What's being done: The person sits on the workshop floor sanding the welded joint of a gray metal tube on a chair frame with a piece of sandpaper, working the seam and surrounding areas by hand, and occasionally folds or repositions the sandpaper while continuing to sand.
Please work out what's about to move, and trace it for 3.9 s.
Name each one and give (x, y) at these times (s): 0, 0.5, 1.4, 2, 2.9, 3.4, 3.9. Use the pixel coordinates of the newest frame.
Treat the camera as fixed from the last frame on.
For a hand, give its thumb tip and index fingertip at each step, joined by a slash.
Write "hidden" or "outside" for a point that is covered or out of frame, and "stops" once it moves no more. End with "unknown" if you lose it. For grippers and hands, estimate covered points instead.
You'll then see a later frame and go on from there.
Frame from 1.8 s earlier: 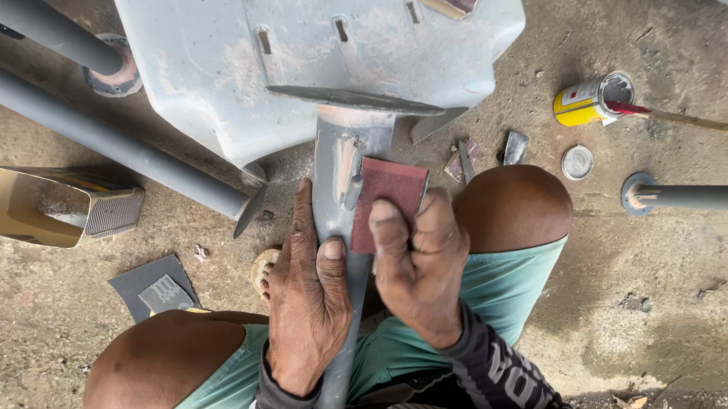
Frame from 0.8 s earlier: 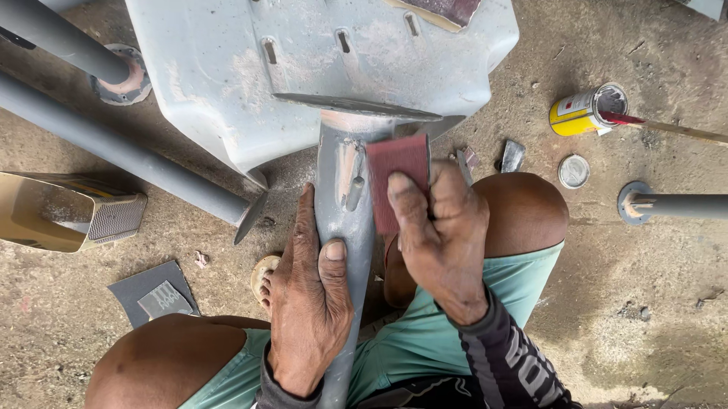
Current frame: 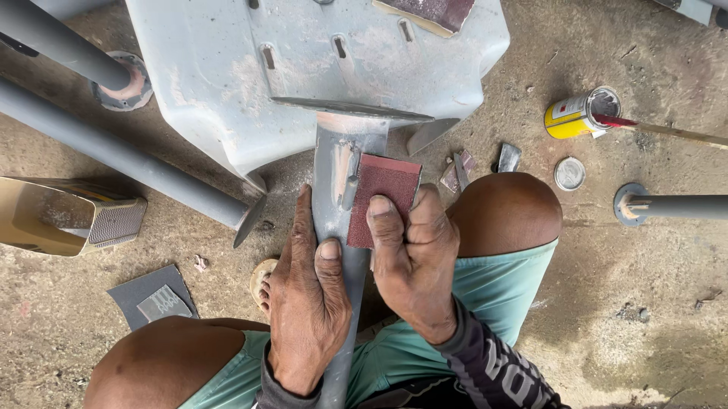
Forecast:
gray metal tube with flange and hooks: (339, 229) (346, 231) (335, 237) (349, 235) (367, 229) (367, 230) (360, 232)
folded red sandpaper: (383, 199) (398, 170) (470, 215) (414, 208) (411, 181) (394, 203) (393, 202)
left hand: (328, 238)/(299, 189) (334, 240)/(300, 193) (383, 242)/(351, 194) (380, 247)/(309, 179) (391, 259)/(332, 176) (391, 263)/(340, 180) (387, 266)/(334, 178)
right hand: (388, 194)/(390, 198) (394, 184)/(396, 197) (469, 219)/(470, 207) (433, 198)/(420, 199) (420, 168)/(389, 181) (420, 196)/(395, 209) (430, 210)/(400, 210)

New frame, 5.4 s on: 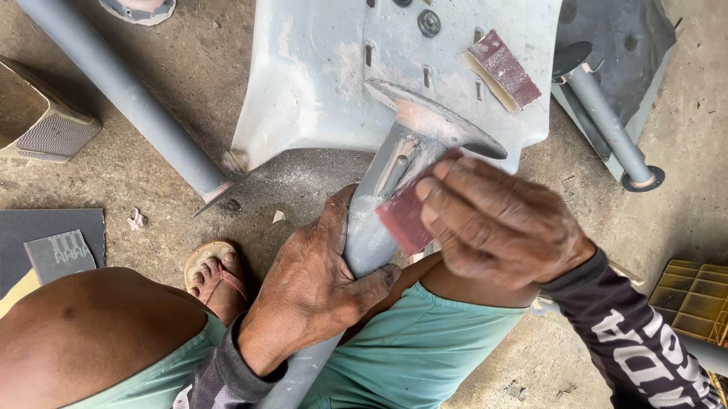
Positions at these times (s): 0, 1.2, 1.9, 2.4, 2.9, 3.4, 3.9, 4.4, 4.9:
gray metal tube with flange and hooks: (366, 241) (367, 241) (363, 223) (368, 222) (369, 223) (362, 217) (366, 199) (331, 211) (329, 208)
folded red sandpaper: (417, 207) (433, 199) (417, 206) (427, 204) (441, 199) (430, 200) (457, 230) (437, 220) (454, 219)
left hand: (395, 273)/(361, 185) (386, 271)/(352, 182) (366, 228)/(348, 179) (363, 228)/(344, 181) (363, 231)/(342, 181) (348, 227)/(325, 183) (395, 225)/(397, 159) (413, 250)/(424, 202) (412, 235)/(408, 165)
right hand: (433, 212)/(430, 209) (436, 216)/(446, 206) (423, 200)/(414, 189) (432, 202)/(417, 202) (438, 199)/(427, 202) (435, 198)/(440, 235) (446, 243)/(445, 228) (442, 221)/(436, 207) (462, 217)/(455, 205)

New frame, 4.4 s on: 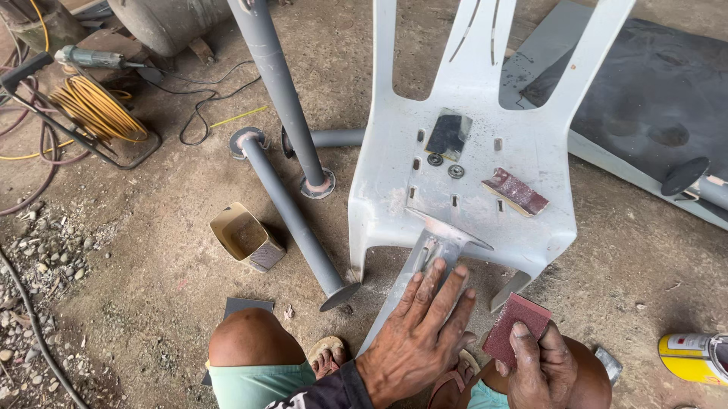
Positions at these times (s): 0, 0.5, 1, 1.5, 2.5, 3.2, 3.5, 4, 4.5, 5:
gray metal tube with flange and hooks: (398, 295) (398, 295) (400, 297) (400, 292) (408, 315) (423, 316) (431, 307) (437, 299) (433, 303) (406, 316)
folded red sandpaper: (516, 328) (544, 334) (548, 336) (542, 342) (464, 280) (475, 289) (487, 279) (497, 269) (486, 283) (458, 285)
left hand: (475, 343)/(476, 294) (474, 329)/(461, 263) (482, 327)/(464, 257) (452, 338)/(459, 296) (426, 351)/(414, 273) (441, 351)/(429, 273) (443, 342)/(436, 272) (444, 336)/(433, 279) (444, 335)/(431, 267) (429, 346)/(422, 275)
right hand: (522, 329)/(515, 314) (553, 332)/(544, 318) (558, 337)/(551, 319) (529, 352)/(515, 340) (467, 278)/(465, 289) (462, 297)/(465, 273) (465, 289)/(469, 259) (486, 298)/(484, 262) (476, 301)/(467, 269) (443, 302)/(439, 274)

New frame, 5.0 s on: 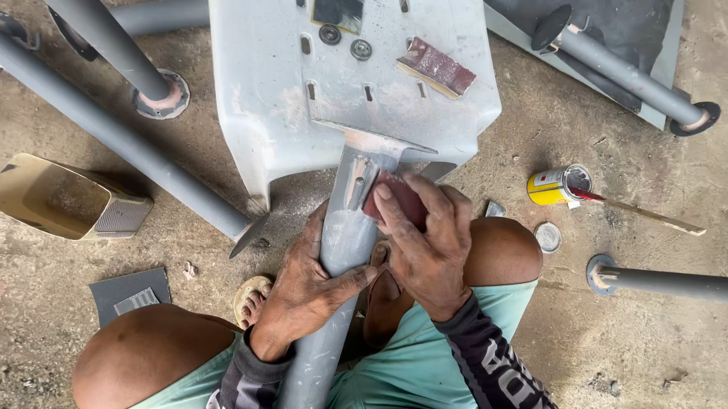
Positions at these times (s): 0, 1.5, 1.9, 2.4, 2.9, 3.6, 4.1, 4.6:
gray metal tube with flange and hooks: (345, 248) (340, 249) (332, 260) (322, 234) (349, 241) (308, 216) (313, 222) (321, 216)
folded red sandpaper: (396, 201) (386, 260) (481, 220) (519, 215) (481, 221) (397, 197) (421, 202) (390, 204)
left hand: (377, 271)/(349, 196) (367, 276)/(346, 213) (353, 304)/(323, 242) (336, 286)/(300, 206) (361, 275)/(324, 197) (328, 226)/(295, 196) (334, 234)/(308, 203) (339, 227)/(283, 166)
right hand: (381, 221)/(376, 197) (401, 272)/(390, 251) (483, 222)/(477, 206) (524, 220)/(510, 202) (494, 225)/(491, 210) (402, 186)/(394, 204) (427, 202)/(423, 180) (377, 209)/(402, 207)

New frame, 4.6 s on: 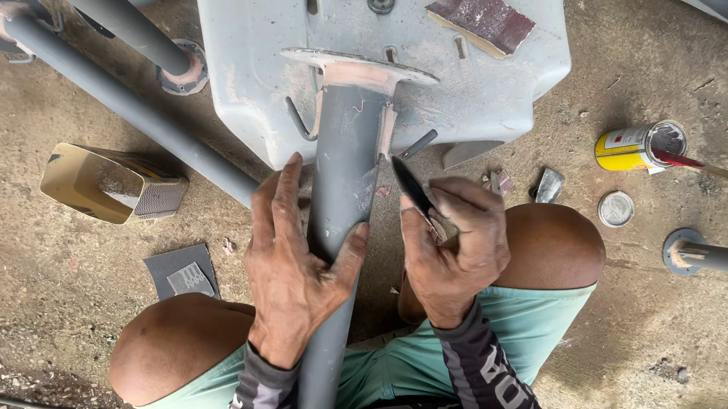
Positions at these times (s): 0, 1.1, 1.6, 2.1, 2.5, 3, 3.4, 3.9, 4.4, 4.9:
gray metal tube with flange and hooks: (339, 210) (324, 199) (327, 193) (331, 193) (334, 197) (339, 195) (357, 205) (354, 194) stops
folded red sandpaper: (417, 197) (354, 150) (370, 148) (369, 173) (375, 148) (378, 185) (430, 162) (417, 166) (435, 133) (421, 165)
left hand: (359, 222)/(295, 155) (315, 199)/(324, 174) (319, 202)/(319, 179) (327, 203)/(328, 178) (335, 203)/(329, 174) (335, 200)/(331, 172) (346, 197)/(336, 174) (350, 200)/(333, 176) (358, 202)/(337, 172) (358, 201)/(335, 169)
right hand: (403, 201)/(431, 201) (321, 210)/(368, 149) (337, 201)/(381, 146) (329, 203)/(380, 144) (351, 194)/(388, 140) (345, 206)/(388, 152) (434, 178)/(444, 152) (413, 159)/(415, 170) (430, 149)/(432, 160) (413, 161)/(416, 166)

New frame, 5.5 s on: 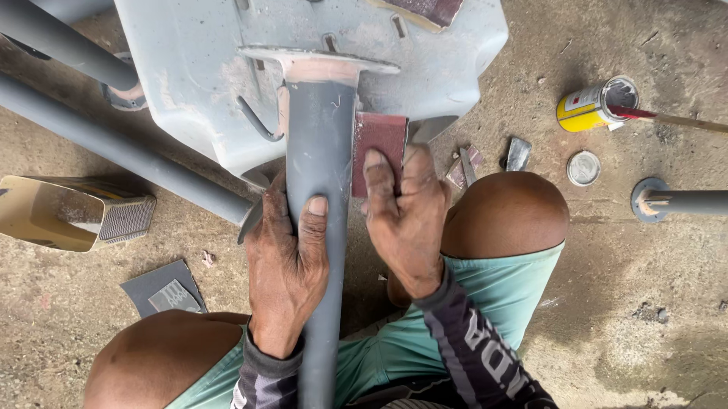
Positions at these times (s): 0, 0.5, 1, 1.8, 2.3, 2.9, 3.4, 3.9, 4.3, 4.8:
gray metal tube with flange and hooks: (318, 191) (319, 190) (324, 186) (326, 189) (321, 198) (308, 206) (314, 201) (314, 201) (316, 205) (323, 204)
folded red sandpaper: (379, 153) (379, 140) (386, 58) outside hidden hidden hidden hidden hidden hidden
worn dusty maroon sandpaper: (421, 10) (421, 10) (421, 10) outside (453, 131) (386, 191) (370, 275) (388, 289) (373, 162) (365, 169)
left hand: (320, 195)/(298, 166) (313, 197)/(296, 169) (320, 195)/(308, 186) (319, 203)/(306, 179) (318, 209)/(300, 179) (323, 225)/(241, 175) (359, 275)/(332, 266) (382, 283)/(348, 262) (344, 220)/(308, 187) (342, 212)/(310, 183)

